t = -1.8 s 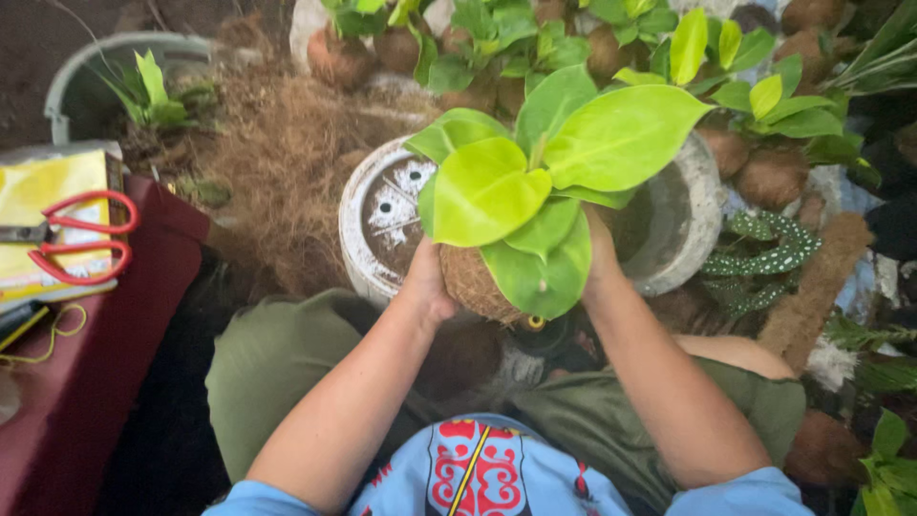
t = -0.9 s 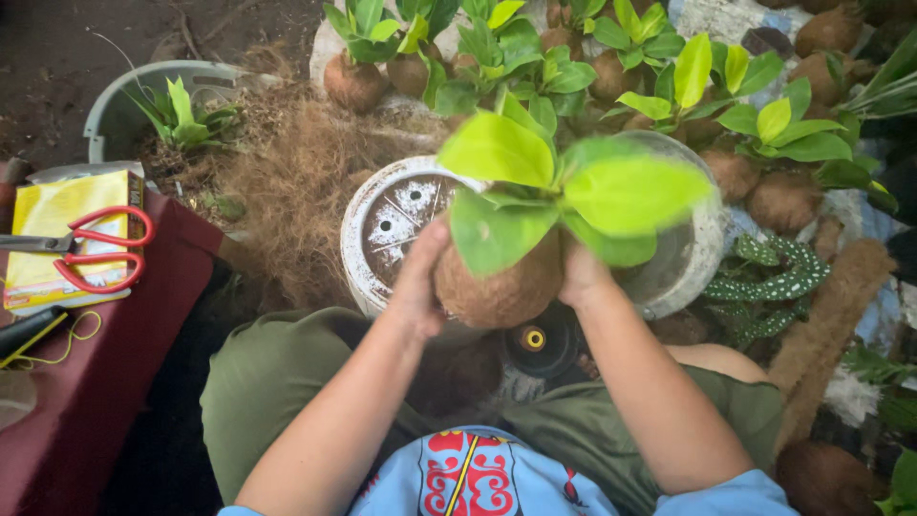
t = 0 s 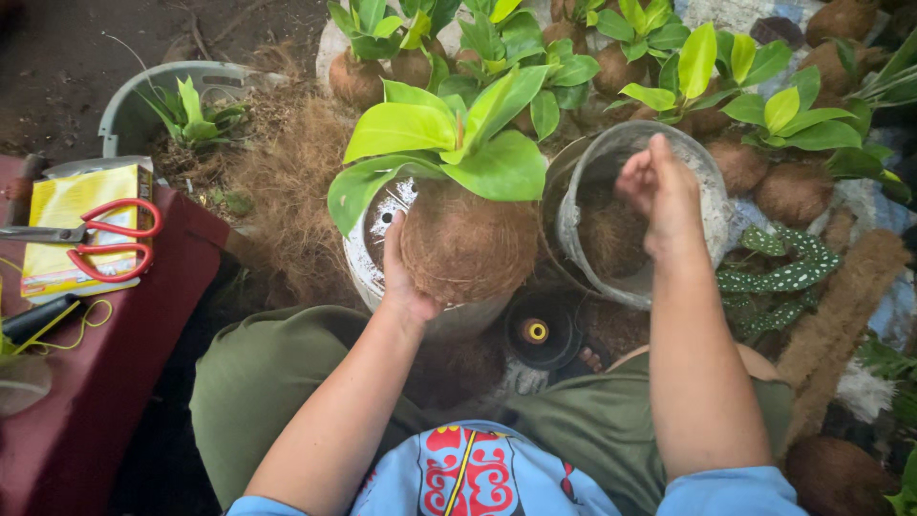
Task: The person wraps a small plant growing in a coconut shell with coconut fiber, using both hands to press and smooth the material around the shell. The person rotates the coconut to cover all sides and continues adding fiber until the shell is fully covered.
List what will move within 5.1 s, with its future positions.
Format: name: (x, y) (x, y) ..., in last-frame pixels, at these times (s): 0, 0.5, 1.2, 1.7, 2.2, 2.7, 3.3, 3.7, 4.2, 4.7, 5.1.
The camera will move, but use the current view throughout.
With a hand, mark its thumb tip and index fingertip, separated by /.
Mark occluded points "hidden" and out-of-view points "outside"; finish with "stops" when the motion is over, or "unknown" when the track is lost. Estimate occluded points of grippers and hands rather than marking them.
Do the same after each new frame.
leafy plant in coconut fiber ball: (467, 229) (487, 262) (512, 252) (505, 246) (507, 269) (523, 239) (526, 263) (518, 269) (525, 256) (525, 261) (525, 250)
left hand: (395, 214)/(452, 208) (431, 230)/(474, 223) (424, 212)/(444, 207) (435, 193)/(461, 182) (459, 224)/(491, 221) (465, 218)/(492, 214) (462, 228)/(491, 215) (461, 229)/(499, 228) (454, 216)/(494, 224) (456, 218)/(504, 222) (413, 211)/(465, 208)
right hand: (662, 140)/(638, 164) (554, 208)/(518, 199) (567, 206)/(526, 196) (571, 210)/(532, 199) (573, 210)/(524, 203) (586, 202)/(542, 199) (596, 204)/(552, 193) (565, 224)/(545, 208) (594, 209)/(556, 202) (597, 210)/(552, 204) (597, 214)/(555, 196)

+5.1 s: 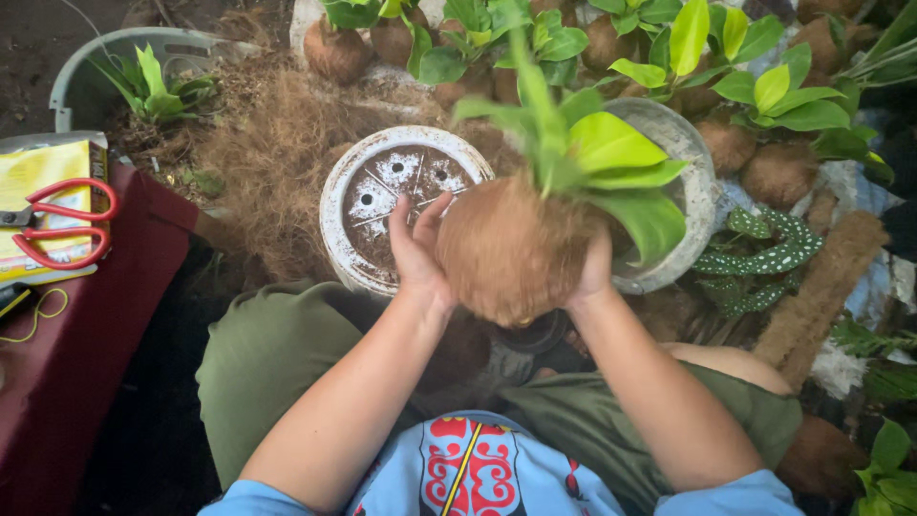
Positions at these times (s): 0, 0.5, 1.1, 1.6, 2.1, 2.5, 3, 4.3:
leafy plant in coconut fiber ball: (519, 238) (524, 253) (525, 268) (514, 243) (507, 249) (513, 247) (510, 244) (522, 225)
left hand: (401, 197)/(456, 193) (452, 215)/(494, 208) (476, 219)/(528, 214) (424, 201)/(479, 196) (425, 209)/(468, 206) (445, 203)/(492, 206) (439, 202)/(489, 203) (409, 193)/(478, 198)
right hand: (594, 200)/(549, 181) (600, 210)/(550, 197) (586, 186)/(537, 175) (583, 195)/(537, 193) (561, 210)/(515, 211) (569, 201)/(532, 198) (587, 186)/(543, 181) (608, 246)/(576, 188)

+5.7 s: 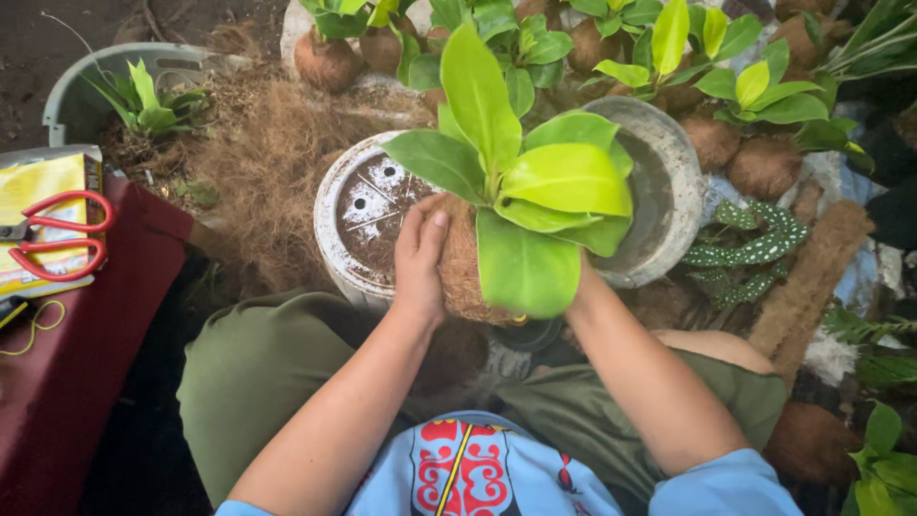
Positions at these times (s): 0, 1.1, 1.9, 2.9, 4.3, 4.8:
leafy plant in coconut fiber ball: (504, 247) (491, 218) (492, 214) (498, 230) (489, 235) (485, 230)
left hand: (442, 217)/(448, 198) (402, 225)/(452, 203) (454, 246)/(424, 193) (442, 211)/(446, 196) (473, 257)/(445, 186) (479, 247)/(440, 189)
right hand: (542, 191)/(492, 187) (559, 198)/(507, 182) (574, 202)/(517, 179) (555, 196)/(525, 184) (507, 279)/(518, 206) (499, 274)/(511, 217)

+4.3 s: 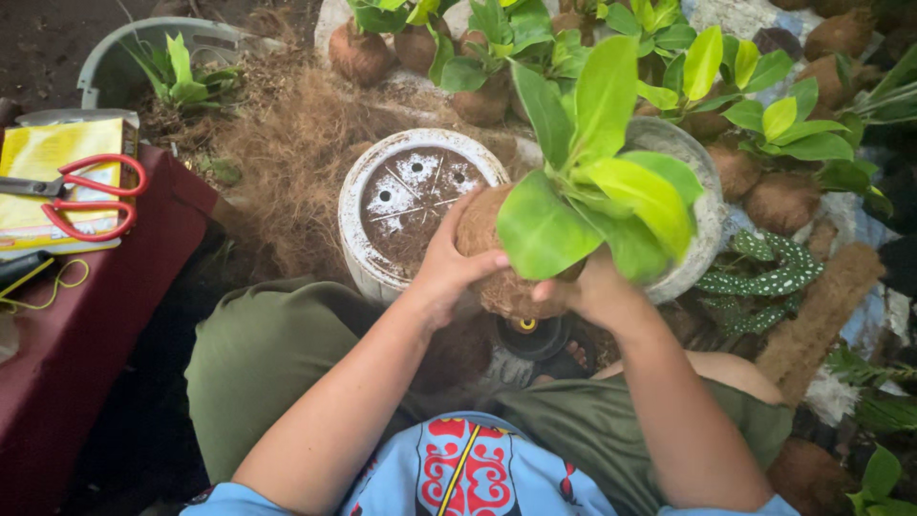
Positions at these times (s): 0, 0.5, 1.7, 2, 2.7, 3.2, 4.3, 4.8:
leafy plant in coconut fiber ball: (523, 241) (518, 235) (519, 248) (506, 229) (507, 229) (502, 219) (487, 205) (485, 214)
left hand: (508, 261)/(482, 188) (514, 252)/(476, 190) (472, 228)/(484, 200) (462, 222)/(473, 197) (467, 239)/(481, 196) (437, 211)/(496, 212) (421, 207)/(470, 197) (398, 214)/(465, 201)
right hand: (538, 286)/(554, 214) (528, 280)/(543, 225) (534, 300)/(542, 193) (510, 281)/(553, 186) (498, 267)/(544, 190) (486, 288)/(540, 184) (472, 278)/(549, 183) (628, 215)/(571, 158)

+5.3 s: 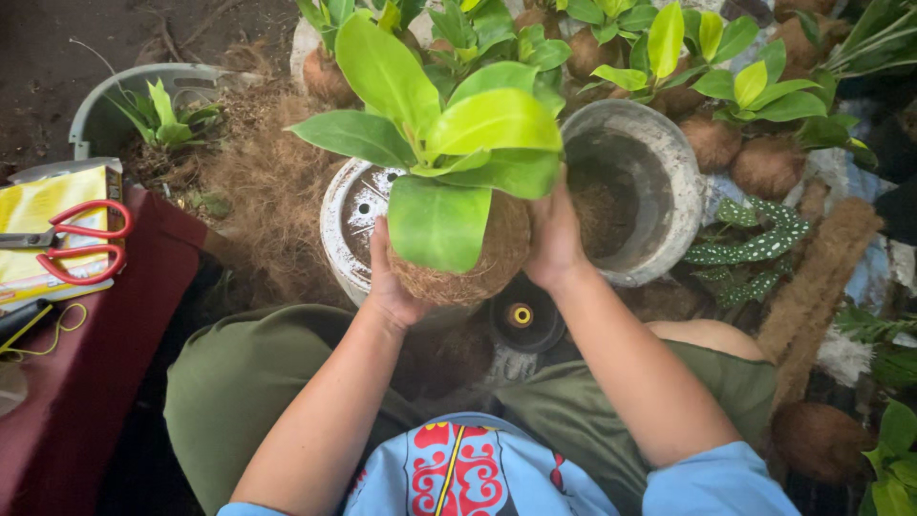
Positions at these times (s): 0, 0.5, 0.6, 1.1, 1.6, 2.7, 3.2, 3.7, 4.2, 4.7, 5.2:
leafy plant in coconut fiber ball: (461, 226) (481, 236) (475, 237) (469, 224) (466, 225) (482, 226) (474, 231) (482, 246) (461, 220) (458, 228) (473, 237)
left hand: (371, 216)/(445, 205) (387, 213)/(442, 196) (389, 211)/(439, 196) (379, 200)/(442, 187) (382, 199)/(442, 191) (407, 199)/(442, 183) (400, 200)/(452, 194) (413, 198)/(463, 202) (385, 210)/(403, 183) (369, 221)/(414, 200) (401, 225)/(448, 215)
right hand: (543, 167)/(497, 154) (535, 188)/(487, 185) (532, 196)/(484, 193) (536, 190)/(499, 169) (537, 180)/(497, 165) (549, 181)/(502, 166) (525, 182)/(488, 181) (544, 173)/(500, 165) (535, 190)/(492, 172) (527, 198)/(484, 183) (527, 210)/(494, 197)

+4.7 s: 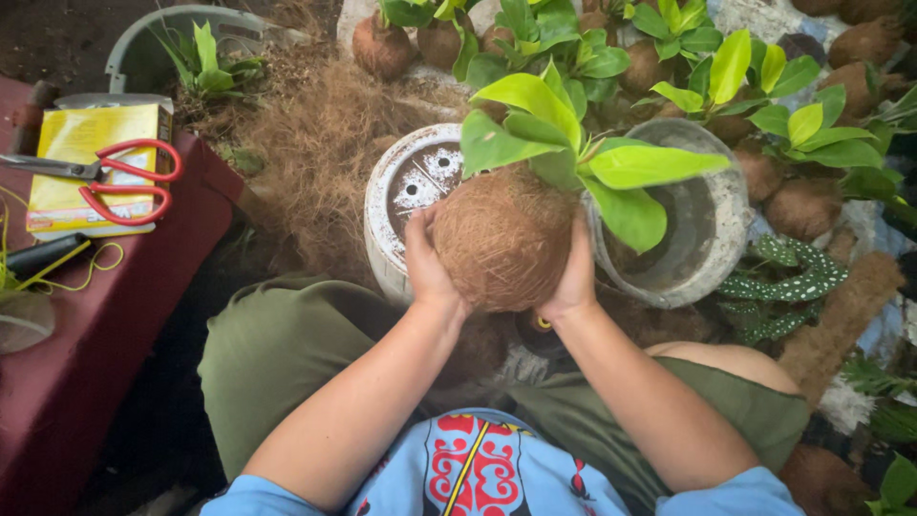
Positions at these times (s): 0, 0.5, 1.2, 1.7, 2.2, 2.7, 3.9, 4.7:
leafy plant in coconut fiber ball: (504, 225) (516, 235) (503, 246) (509, 246) (511, 227) (512, 222) (508, 222) (494, 211)
left hand: (415, 206)/(461, 191) (446, 214)/(491, 210) (436, 206)/(501, 207) (433, 204)/(491, 201) (423, 221)/(473, 202) (421, 213)/(476, 198) (433, 211)/(488, 207) (416, 207)/(454, 182)
right hand: (582, 204)/(535, 183) (578, 216)/(543, 198) (574, 193)/(538, 190) (578, 185)/(531, 182) (589, 185)/(528, 183) (583, 188)/(528, 180) (597, 200)/(554, 170) (610, 199)/(568, 156)

